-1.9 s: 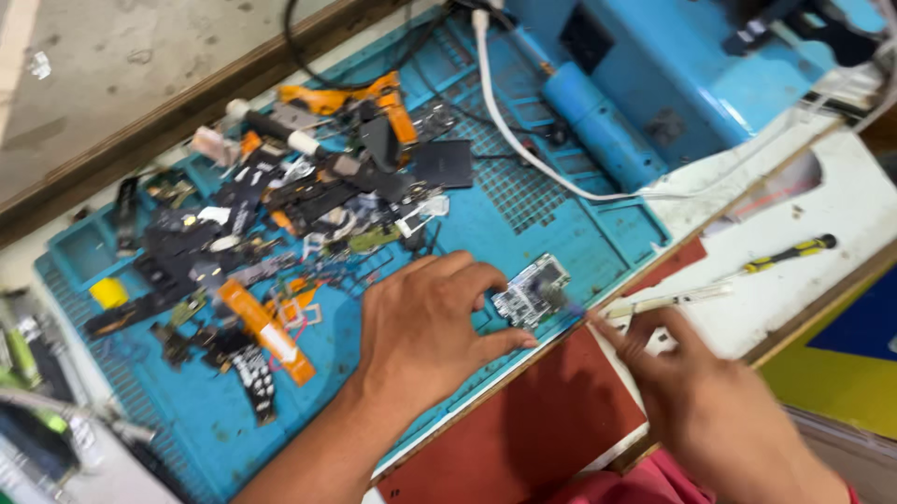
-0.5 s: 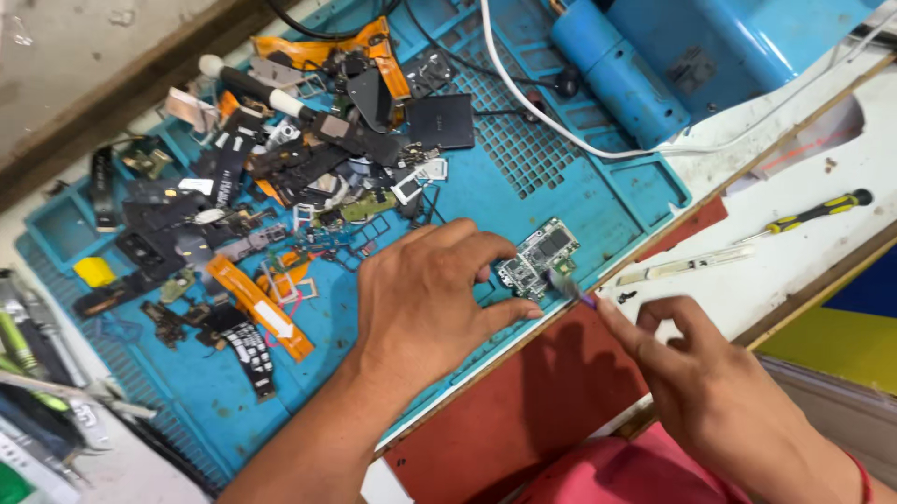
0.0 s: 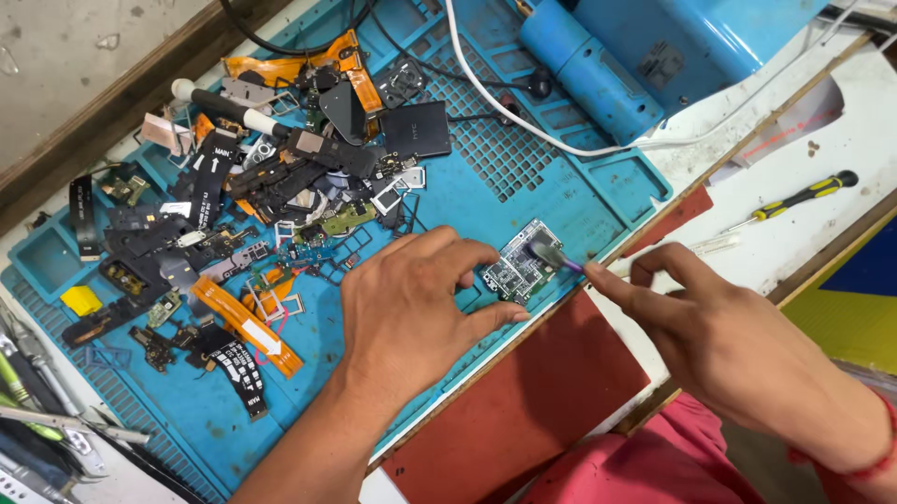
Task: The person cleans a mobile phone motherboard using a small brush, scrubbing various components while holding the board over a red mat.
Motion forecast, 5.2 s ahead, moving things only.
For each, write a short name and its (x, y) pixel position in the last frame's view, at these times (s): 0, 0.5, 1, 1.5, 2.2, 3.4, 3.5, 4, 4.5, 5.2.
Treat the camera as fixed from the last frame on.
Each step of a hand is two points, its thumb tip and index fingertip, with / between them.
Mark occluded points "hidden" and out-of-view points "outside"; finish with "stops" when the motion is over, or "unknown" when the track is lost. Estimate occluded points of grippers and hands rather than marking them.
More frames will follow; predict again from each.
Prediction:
small phone motherboard: (521, 263) (523, 264) (521, 260) (518, 268) (517, 269) (523, 275) (519, 279) (525, 277) (519, 284) (517, 284)
purple toothbrush: (573, 266) (576, 251) (562, 262) (532, 302) (532, 313) (546, 319) (574, 259) (582, 279) (568, 290) (566, 254)
left hand: (520, 317)/(490, 265) (520, 318)/(488, 266) (521, 317)/(488, 268) (517, 322)/(486, 255) (516, 326)/(489, 269) (524, 332)/(494, 275) stops
right hand: (642, 317)/(587, 268) (641, 309)/(592, 251) (625, 328)/(573, 258) (616, 365)/(536, 297) (619, 378)/(537, 308) (627, 384)/(567, 319) (635, 318)/(595, 268) (639, 334)/(598, 285) (634, 346)/(582, 290) (639, 314)/(592, 267)

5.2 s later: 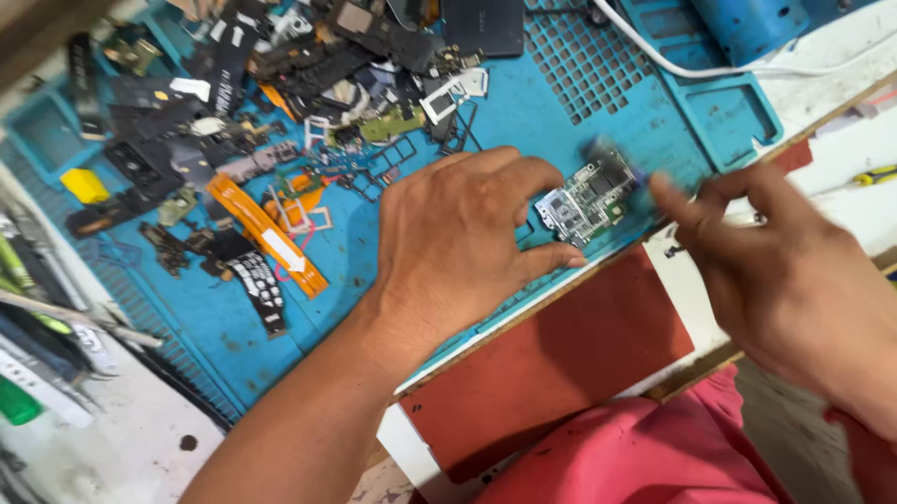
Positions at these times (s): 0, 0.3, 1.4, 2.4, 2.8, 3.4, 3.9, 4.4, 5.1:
small phone motherboard: (587, 200) (584, 206) (588, 203) (589, 180) (582, 184) (584, 176) (592, 164) stops
purple toothbrush: (639, 175) (610, 179) (641, 176) (595, 231) (597, 239) (588, 235) (588, 210) (624, 181) (593, 215)
left hand: (580, 262)/(556, 187) (577, 264)/(537, 201) (577, 264)/(540, 202) (578, 249)/(546, 179) (569, 253)/(539, 138) (572, 246)/(538, 145) (577, 240)/(553, 155) (581, 236)/(555, 165) (580, 239)/(558, 167)
right hand: (711, 254)/(669, 193) (710, 198)/(650, 176) (704, 235)/(669, 182) (673, 303)/(620, 233) (670, 326)/(619, 238) (652, 323)/(604, 225) (680, 278)/(601, 200) (690, 258)/(644, 171) (662, 286)/(606, 213)

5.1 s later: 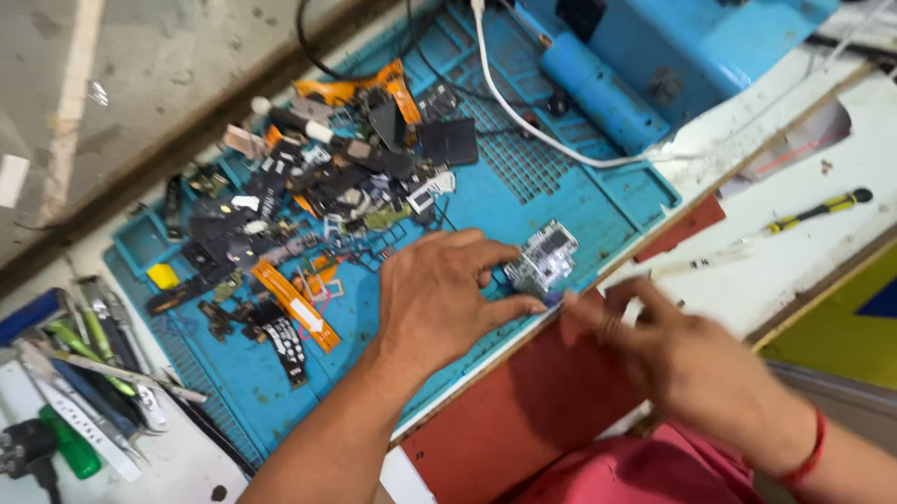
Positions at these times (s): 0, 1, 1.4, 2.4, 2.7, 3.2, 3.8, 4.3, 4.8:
small phone motherboard: (541, 259) (538, 261) (540, 265) (561, 266) (559, 262) (557, 258) (557, 270) (553, 287) (572, 279)
purple toothbrush: (556, 297) (558, 284) (553, 291) (572, 268) (557, 257) (571, 264) (558, 268) (580, 288) (560, 297)
left hand: (538, 313)/(514, 260) (537, 317)/(513, 261) (541, 319)/(515, 261) (562, 346)/(548, 306) (567, 342)/(560, 302) (549, 337)/(553, 300) (548, 346)/(549, 311) (545, 357)/(542, 327) (564, 350)/(559, 321)
right hand: (627, 355)/(565, 294) (636, 328)/(575, 268) (611, 351)/(562, 290) (635, 334)/(586, 268) (623, 314)/(577, 257) (634, 309)/(583, 260) (616, 310)/(570, 267) (640, 329)/(594, 288) (639, 335)/(576, 291)

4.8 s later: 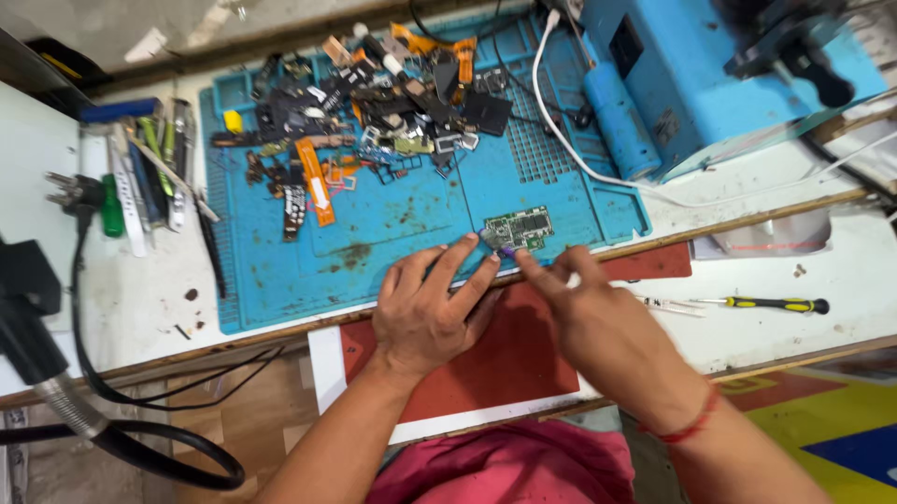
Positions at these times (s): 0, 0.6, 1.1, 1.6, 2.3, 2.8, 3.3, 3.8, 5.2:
small phone motherboard: (519, 230) (511, 221) (499, 242) (495, 228) (502, 226) (502, 227) stops
purple toothbrush: (509, 252) (504, 227) (509, 268) (507, 269) (527, 247) (525, 246) (527, 249) (529, 253) (498, 229)
left hand: (492, 288)/(494, 255) (495, 293)/(484, 249) (496, 273)/(472, 230) (493, 273)/(467, 223) (497, 264)/(471, 220) (497, 268)/(470, 229) (497, 271)/(470, 231) (469, 290)/(485, 265) (478, 287)/(479, 261)
right hand: (559, 308)/(524, 253) (540, 286)/(523, 238) (551, 331)/(521, 270) (553, 323)/(515, 265) (570, 309)/(536, 245) (559, 304)/(532, 241) (569, 304)/(536, 246) (571, 307)/(538, 246) (542, 287)/(515, 236)

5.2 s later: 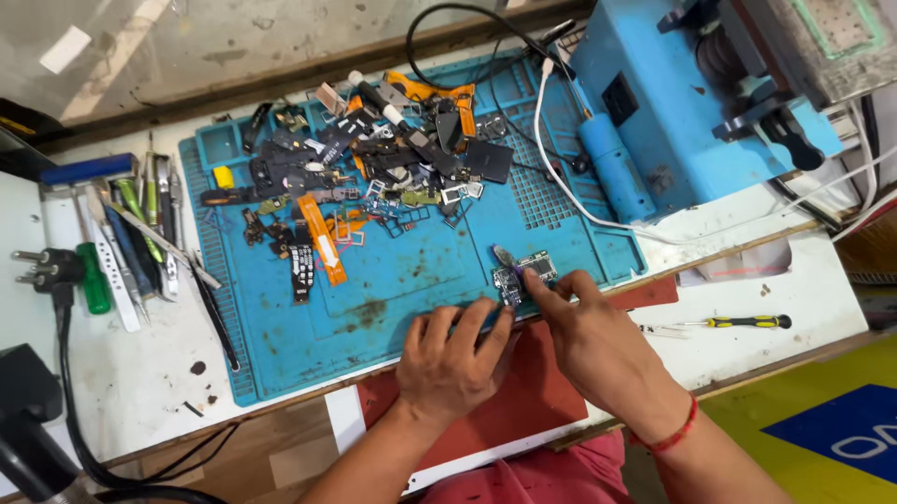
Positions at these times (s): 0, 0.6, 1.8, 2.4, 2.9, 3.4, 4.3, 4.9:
purple toothbrush: (516, 269) (509, 272) (549, 288) (535, 282) (539, 253) (543, 282) (647, 281) (563, 290)
left hand: (506, 330)/(507, 306) (506, 333)/(505, 308) (521, 301)/(501, 264) (516, 302)/(494, 267) (516, 299)/(492, 264) (521, 295)/(497, 260) (495, 277)/(516, 239) (528, 299)/(519, 232)
right hand: (562, 323)/(534, 275) (556, 326)/(529, 278) (593, 340)/(562, 282) (580, 343)/(550, 285) (580, 306)/(554, 256) (577, 335)/(547, 279) (650, 329)/(646, 278) (594, 339)/(573, 295)

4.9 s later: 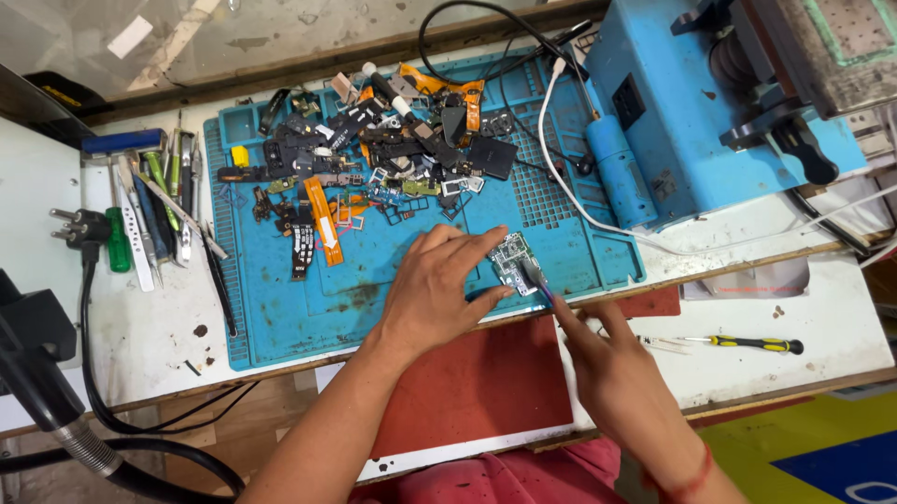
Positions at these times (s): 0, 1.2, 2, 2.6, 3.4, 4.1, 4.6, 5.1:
purple toothbrush: (547, 291) (536, 283) (546, 310) (538, 294) (526, 302) (526, 293) (513, 286) (532, 306)
left hand: (508, 296)/(503, 229) (510, 289)/(500, 224) (526, 320)/(510, 253) (509, 307)/(496, 253) (506, 305)/(496, 249) (504, 309)/(489, 247) (498, 309)/(487, 249) (498, 312)/(490, 294)
right hand: (574, 343)/(555, 297) (556, 332)/(537, 280) (569, 369)/(552, 316) (566, 351)/(550, 291) (563, 366)/(540, 304) (566, 360)/(536, 297) (555, 346)/(528, 293) (561, 359)/(534, 308)

